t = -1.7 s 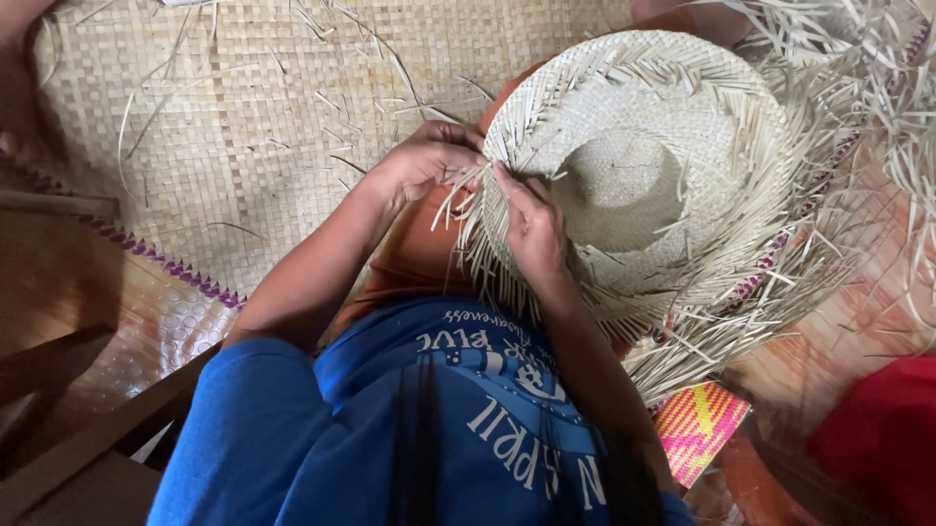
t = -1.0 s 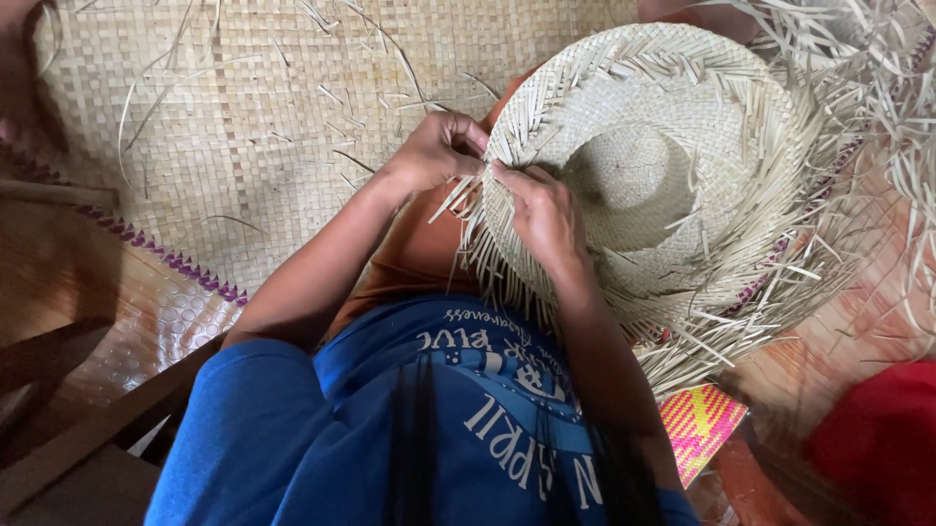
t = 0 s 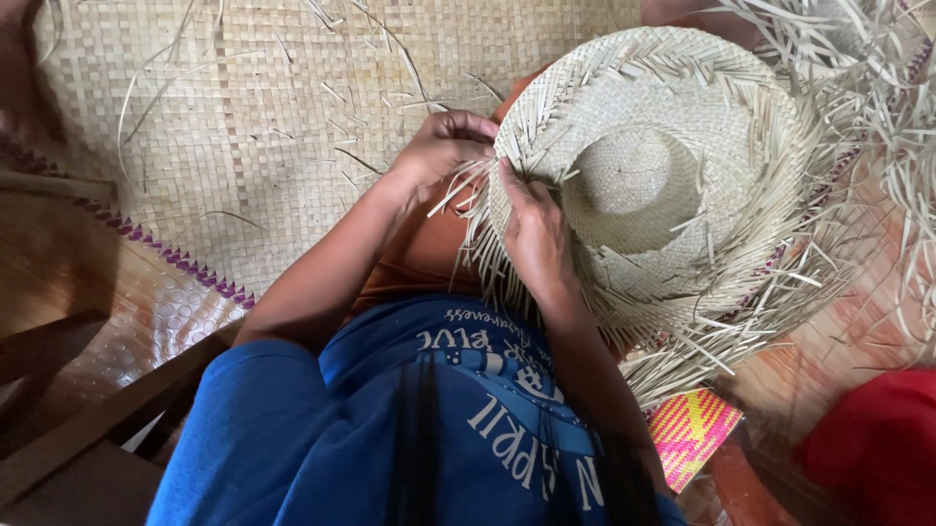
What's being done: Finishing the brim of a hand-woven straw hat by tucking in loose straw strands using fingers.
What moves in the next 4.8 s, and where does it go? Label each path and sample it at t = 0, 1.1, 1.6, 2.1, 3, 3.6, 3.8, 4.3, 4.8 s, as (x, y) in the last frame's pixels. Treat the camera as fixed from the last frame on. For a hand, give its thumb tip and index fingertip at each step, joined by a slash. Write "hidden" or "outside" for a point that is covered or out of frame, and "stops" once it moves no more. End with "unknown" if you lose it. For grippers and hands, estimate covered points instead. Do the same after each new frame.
left hand: (497, 152)/(496, 130) (492, 161)/(500, 120) (492, 168)/(491, 127) (494, 168)/(492, 129) (492, 151)/(497, 147) (494, 163)/(499, 159) stops
right hand: (525, 204)/(504, 160) (523, 186)/(502, 169) (518, 186)/(505, 173) (524, 184)/(508, 175) (517, 180)/(509, 176) stops

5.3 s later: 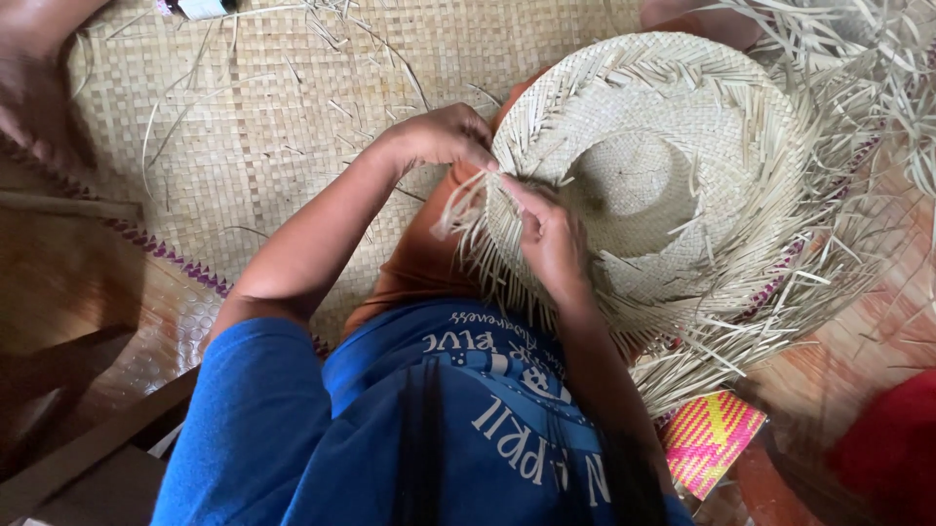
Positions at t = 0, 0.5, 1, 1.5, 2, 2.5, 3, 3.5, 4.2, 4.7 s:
woven straw hat: (642, 183) (637, 184) (637, 197) (624, 188) stops
left hand: (501, 172)/(489, 165) (495, 146)/(492, 140) (503, 148)/(503, 136) (490, 193)/(491, 161) (486, 192)/(482, 171) (487, 153)/(472, 177) (489, 156)/(478, 171) (481, 167)/(475, 170) (478, 185)/(480, 167) (479, 190)/(480, 170)
right hand: (530, 209)/(505, 177) (545, 245)/(518, 207) (564, 237)/(553, 205) (522, 212)/(498, 168) (517, 203)/(493, 159) (523, 214)/(492, 168) (509, 203)/(492, 172) (503, 200)/(488, 173) (508, 201)/(486, 166) (499, 187)/(478, 169)

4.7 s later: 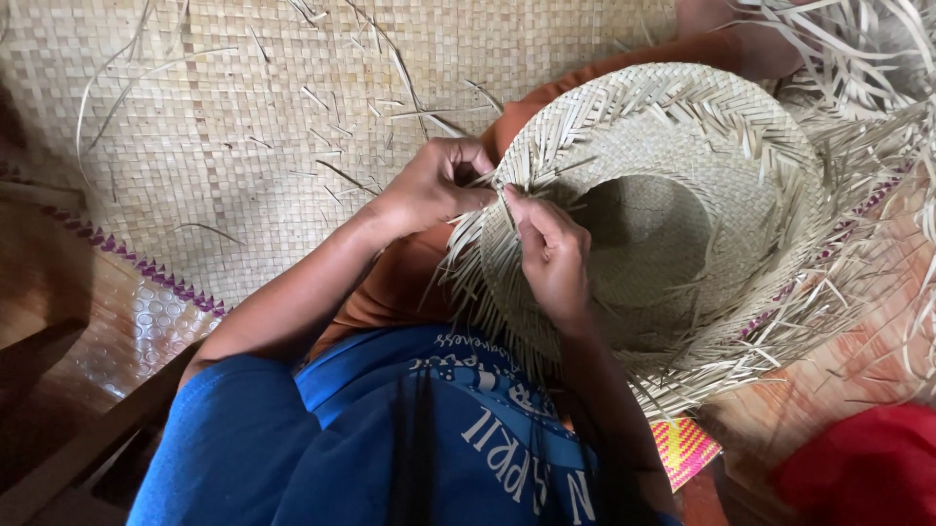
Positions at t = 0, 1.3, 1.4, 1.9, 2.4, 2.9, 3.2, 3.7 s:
left hand: (494, 204)/(496, 182) (494, 199)/(493, 196) (493, 200)/(493, 197) (492, 204)/(487, 201) (471, 214)/(472, 233) (489, 186)/(493, 189) (483, 174)/(483, 169) (489, 185)/(494, 181)

